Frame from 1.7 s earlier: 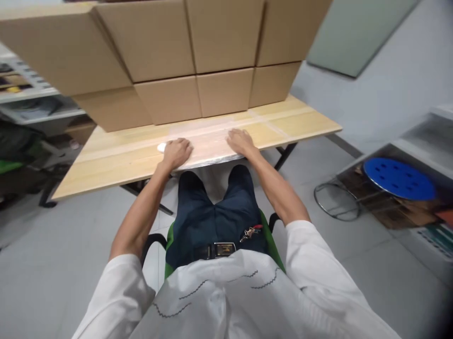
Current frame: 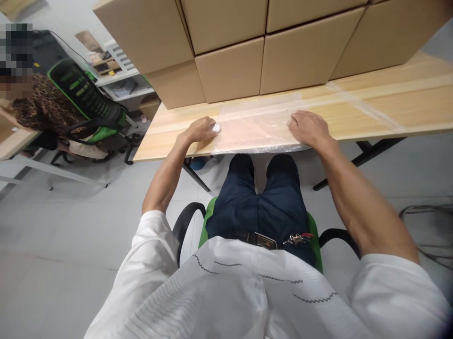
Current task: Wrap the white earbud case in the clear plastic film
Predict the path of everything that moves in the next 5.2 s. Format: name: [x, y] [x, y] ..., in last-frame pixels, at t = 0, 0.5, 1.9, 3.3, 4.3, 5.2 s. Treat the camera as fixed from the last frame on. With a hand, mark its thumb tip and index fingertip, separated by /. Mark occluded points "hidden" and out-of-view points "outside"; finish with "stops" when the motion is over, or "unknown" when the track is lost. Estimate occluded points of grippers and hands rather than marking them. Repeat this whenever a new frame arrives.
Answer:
white earbud case: [216, 127] [236, 123] [226, 124] [231, 125] stops
left hand: [215, 134]/[215, 132] [236, 128]/[236, 121] [227, 129]/[221, 116] [231, 130]/[228, 123] stops
right hand: [289, 121]/[286, 123] [289, 122]/[290, 125] [290, 110]/[282, 107] [231, 119]/[233, 120] [228, 117]/[232, 122] [228, 116]/[231, 122]

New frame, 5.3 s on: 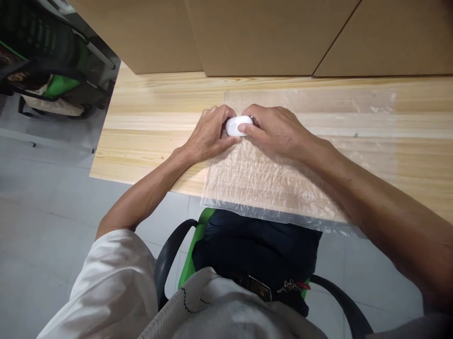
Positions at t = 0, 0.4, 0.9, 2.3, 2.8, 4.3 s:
white earbud case: [239, 126] [241, 123] [268, 124] [310, 115] stops
left hand: [241, 139]/[235, 123] [242, 133]/[238, 123] [236, 128]/[230, 128] [232, 127]/[233, 106] [245, 124]/[245, 97] [253, 109]/[237, 83]
right hand: [237, 128]/[241, 128] [236, 129]/[241, 125] [266, 127]/[270, 126] [356, 162]/[359, 127] [356, 124]/[370, 92] [369, 128]/[379, 102]

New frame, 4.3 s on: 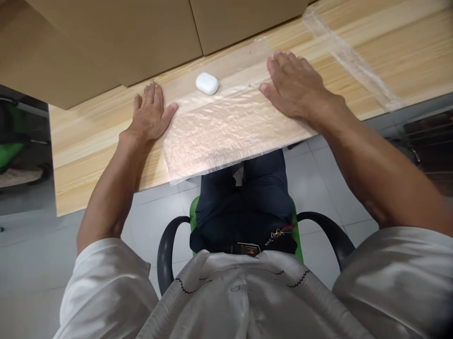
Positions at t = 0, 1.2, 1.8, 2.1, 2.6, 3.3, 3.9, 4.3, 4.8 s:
clear plastic film sheet: [223, 111] [222, 131] [232, 139] [230, 143] [230, 143] [230, 143] [230, 143] [230, 143] [237, 143]
left hand: [176, 102]/[158, 87] [196, 145]/[184, 120] [198, 163]/[191, 132] [196, 163]/[191, 137] [194, 163]/[192, 141] [193, 164]/[196, 144] [275, 125]/[267, 112] [271, 102]/[264, 86] [270, 78]/[266, 69]
right hand: [260, 81]/[265, 61] [237, 123]/[242, 92] [273, 118]/[277, 93] [277, 116]/[281, 93] [293, 115]/[294, 92] [268, 129]/[271, 103] [253, 148]/[245, 129] [256, 140]/[240, 129] [260, 144]/[244, 134]

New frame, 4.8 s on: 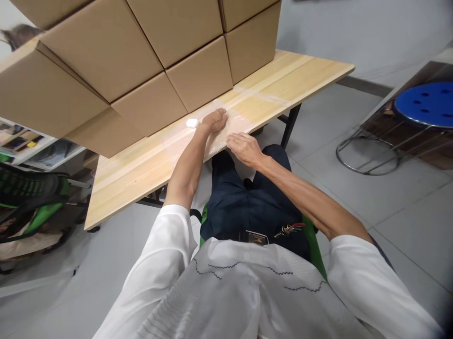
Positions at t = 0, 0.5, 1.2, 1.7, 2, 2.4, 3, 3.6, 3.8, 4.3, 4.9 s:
white earbud case: [192, 122] [192, 122] [192, 122] [192, 122] [192, 122] [192, 122] [192, 122] [192, 122] [192, 122] [199, 125] [208, 128]
clear plastic film sheet: [209, 139] [208, 139] [206, 136] [210, 129] [214, 127] [216, 121] [219, 114] [218, 114] [217, 116] [215, 123] [212, 125]
left hand: [228, 115]/[227, 113] [230, 122]/[231, 119] [237, 110]/[234, 111] [234, 109]/[235, 106] [237, 107]/[232, 104] [239, 105]/[232, 105] [237, 111]/[230, 105] [234, 113]/[230, 107] [235, 107]/[230, 102] [207, 112]/[210, 108] [209, 117]/[213, 113]
right hand: [229, 144]/[220, 144] [250, 145]/[239, 132] [247, 140]/[238, 138] [248, 144]/[240, 143] [255, 137]/[253, 146] [242, 133]/[249, 146] [248, 130]/[254, 149] [252, 131]/[254, 150] [261, 133]/[254, 152] [225, 152]/[225, 166] [223, 151]/[224, 165]

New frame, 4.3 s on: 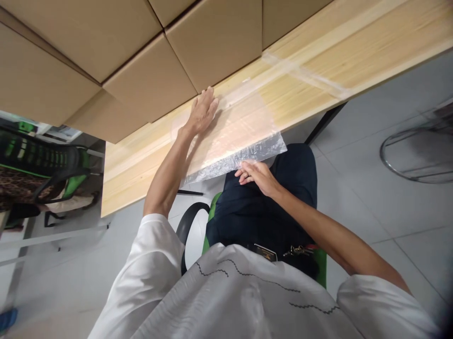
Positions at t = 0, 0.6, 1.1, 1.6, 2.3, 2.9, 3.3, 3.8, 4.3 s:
white earbud case: [213, 116] [221, 120] stops
left hand: [221, 99]/[225, 87] [224, 105]/[229, 95] [223, 108]/[229, 99] [218, 107]/[222, 98] [223, 108]/[223, 97] [213, 113]/[211, 104] [213, 114]/[210, 101] [201, 117]/[204, 107] [201, 120]/[201, 109]
right hand: [240, 162]/[237, 171] [237, 156]/[236, 167] [220, 159]/[221, 174] [220, 158]/[226, 181] [220, 166]/[224, 184] [198, 175]/[204, 192] [199, 177]/[206, 194] [180, 188]/[189, 200] [178, 189]/[186, 201]

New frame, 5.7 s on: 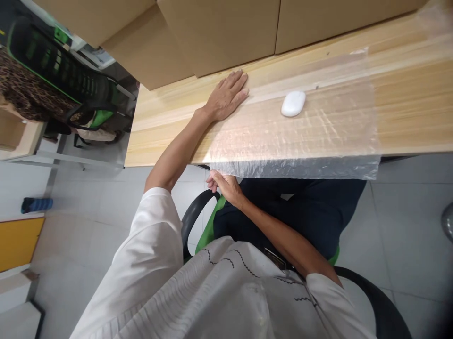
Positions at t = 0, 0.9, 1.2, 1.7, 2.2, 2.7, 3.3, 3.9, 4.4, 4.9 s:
clear plastic film sheet: [294, 121] [282, 123] stops
left hand: [249, 92]/[251, 74] [252, 82]/[249, 65] [249, 100]/[246, 82] [241, 108]/[235, 92] [234, 122]/[232, 105] [243, 131]/[239, 109] [232, 135]/[227, 114] [231, 134]/[227, 113] [230, 133]/[225, 113] [233, 129]/[234, 109]

